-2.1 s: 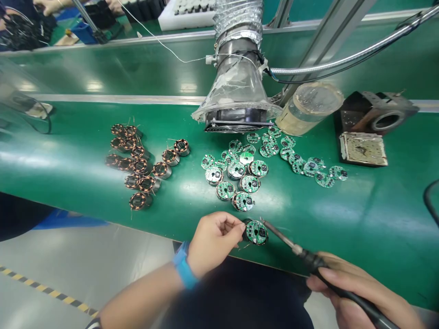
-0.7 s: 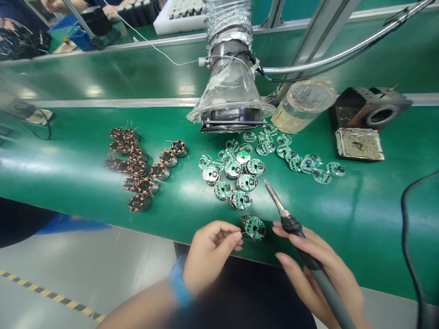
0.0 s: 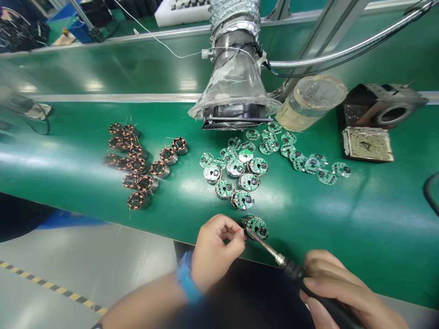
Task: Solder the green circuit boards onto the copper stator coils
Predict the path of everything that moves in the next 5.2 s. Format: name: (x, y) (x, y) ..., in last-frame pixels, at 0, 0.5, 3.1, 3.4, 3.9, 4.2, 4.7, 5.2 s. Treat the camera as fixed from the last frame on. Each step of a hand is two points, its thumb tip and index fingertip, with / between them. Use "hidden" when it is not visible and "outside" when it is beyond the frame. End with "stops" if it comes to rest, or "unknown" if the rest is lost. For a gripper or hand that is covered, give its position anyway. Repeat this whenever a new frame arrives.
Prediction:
soldering iron: (294, 271) (308, 267) (301, 228) (299, 218) (289, 221) (286, 203) (329, 159) (351, 205)
copper stator with green board: (255, 228) (254, 228) (267, 229) (273, 229) (267, 229) (263, 209) (263, 199) (263, 199)
copper stator coil: (139, 200) (139, 200) (139, 200) (139, 200) (139, 200) (139, 200) (202, 231) (254, 240)
round green circuit board: (315, 164) (315, 164) (315, 164) (315, 164) (315, 164) (315, 164) (310, 164) (307, 219)
left hand: (241, 233)/(242, 237) (242, 234)/(242, 236) (252, 229)/(261, 232) (262, 244)/(267, 227) (256, 232)/(264, 214) (176, 217)/(167, 203) (209, 237)/(200, 231) (260, 273)/(255, 230)
right hand: (313, 291)/(307, 287) (316, 291)/(317, 281) (297, 259)/(290, 254) (279, 245)/(289, 245) (269, 244)/(274, 243) (262, 224)/(265, 217) (310, 175)/(311, 168) (301, 229)/(326, 225)

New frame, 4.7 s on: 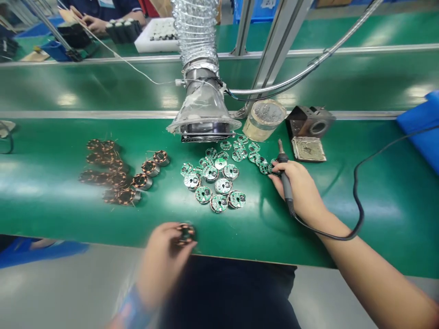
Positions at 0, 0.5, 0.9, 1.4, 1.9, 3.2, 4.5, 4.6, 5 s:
soldering iron: (283, 162) (294, 194) (265, 215) (260, 216) (280, 226) (282, 247) (273, 258) (271, 250) (267, 224)
copper stator coil: (185, 234) (230, 235) (238, 231) (239, 230) (237, 227) stops
round green circuit board: (272, 166) (269, 210) (249, 227) (243, 229) stops
left hand: (192, 239)/(183, 235) (239, 266)/(232, 226) (218, 235)/(221, 231) (231, 230)/(235, 227) (223, 227)/(222, 222) (230, 224)/(231, 229) stops
right hand: (273, 175)/(273, 170) (266, 220)/(280, 213) (250, 239)/(254, 237) (251, 240)/(255, 239) (278, 250)/(276, 234) (297, 271)/(284, 253) (286, 278)/(281, 272) unknown

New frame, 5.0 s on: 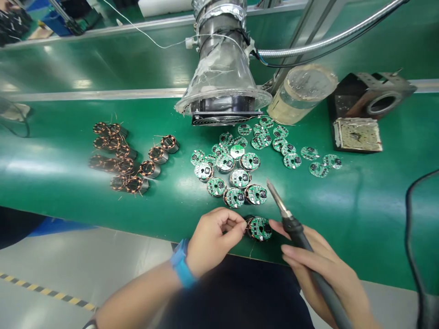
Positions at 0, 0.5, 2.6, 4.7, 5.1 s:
soldering iron: (294, 228) (284, 218) hidden hidden (312, 247)
copper stator coil: (253, 228) (253, 229) (253, 229) (261, 234) (260, 235)
left hand: (245, 225)/(246, 229) (246, 242)/(250, 237) (246, 231)/(245, 237) (251, 232)/(256, 233) (250, 231)/(253, 231)
right hand: (288, 254)/(281, 249) (264, 244)/(272, 239) unknown

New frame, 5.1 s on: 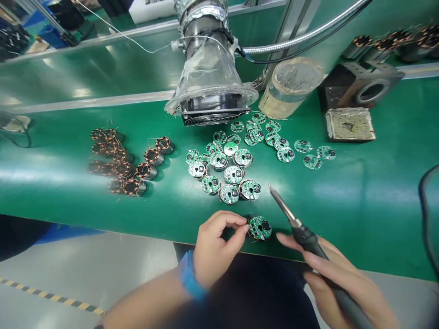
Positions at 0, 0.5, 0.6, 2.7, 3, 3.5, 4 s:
soldering iron: (305, 238) (303, 218) (303, 219) (319, 206) (322, 214) (273, 215) (279, 208)
copper stator coil: (255, 229) (259, 225) (258, 225) (244, 194) stops
round green circuit board: (260, 228) (272, 231) (272, 231) (246, 191) stops
copper stator coil: (154, 157) (154, 157) (154, 157) (249, 232) (253, 230) stops
round green circuit board: (313, 162) (313, 162) (313, 162) (300, 228) (300, 228) (256, 230) (253, 225)
left hand: (244, 226)/(247, 225) (254, 239)/(262, 227) (255, 233)/(265, 229) (229, 234)/(241, 228) (246, 235)/(246, 225) (237, 227)/(239, 229) (234, 229)/(244, 224)
right hand: (304, 268)/(292, 257) (276, 246)/(295, 254) (276, 246)/(297, 256) (301, 232)/(308, 225) (299, 237)/(303, 233) (263, 245)/(260, 243) (253, 239)/(264, 234)

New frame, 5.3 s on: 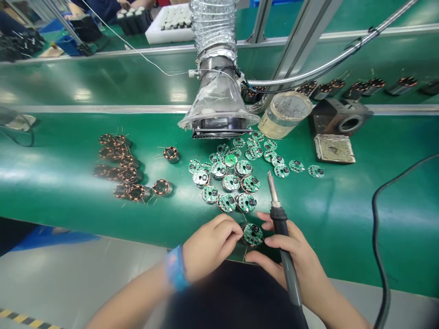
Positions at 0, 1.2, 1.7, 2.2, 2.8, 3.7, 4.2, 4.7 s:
soldering iron: (279, 218) (291, 277) (287, 275) (294, 274) (273, 225) (302, 267) (304, 275) (306, 283)
left hand: (236, 234)/(244, 240) (234, 234)/(240, 237) (234, 235)/(239, 237) (234, 236)/(240, 237) (243, 252)/(250, 250) (239, 242)/(242, 246) (237, 243)/(241, 246) (235, 244)/(241, 246)
right hand: (253, 251)/(263, 241) (307, 301)/(302, 292) (308, 294)/(300, 293) (312, 296)/(306, 290) (263, 249)/(264, 242) (310, 293)/(306, 277) unknown

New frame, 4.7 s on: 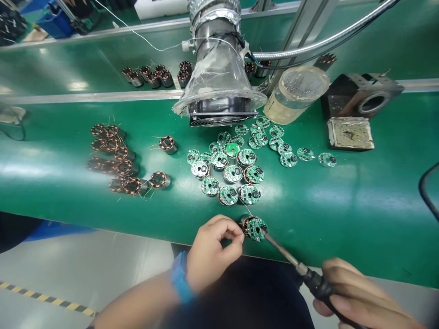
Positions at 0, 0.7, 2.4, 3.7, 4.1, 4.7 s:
soldering iron: (316, 281) (286, 222) (320, 295) hidden hidden hidden
copper stator coil: (248, 226) (258, 231) (263, 236) (266, 240) stops
round green circuit board: (257, 228) (266, 232) (266, 232) (270, 237) stops
left hand: (238, 238)/(244, 241) (250, 222)/(254, 215) (252, 239)/(259, 242) (252, 242)/(258, 245) stops
right hand: (337, 312)/(329, 298) (272, 246)/(283, 241) outside/(342, 319) unknown

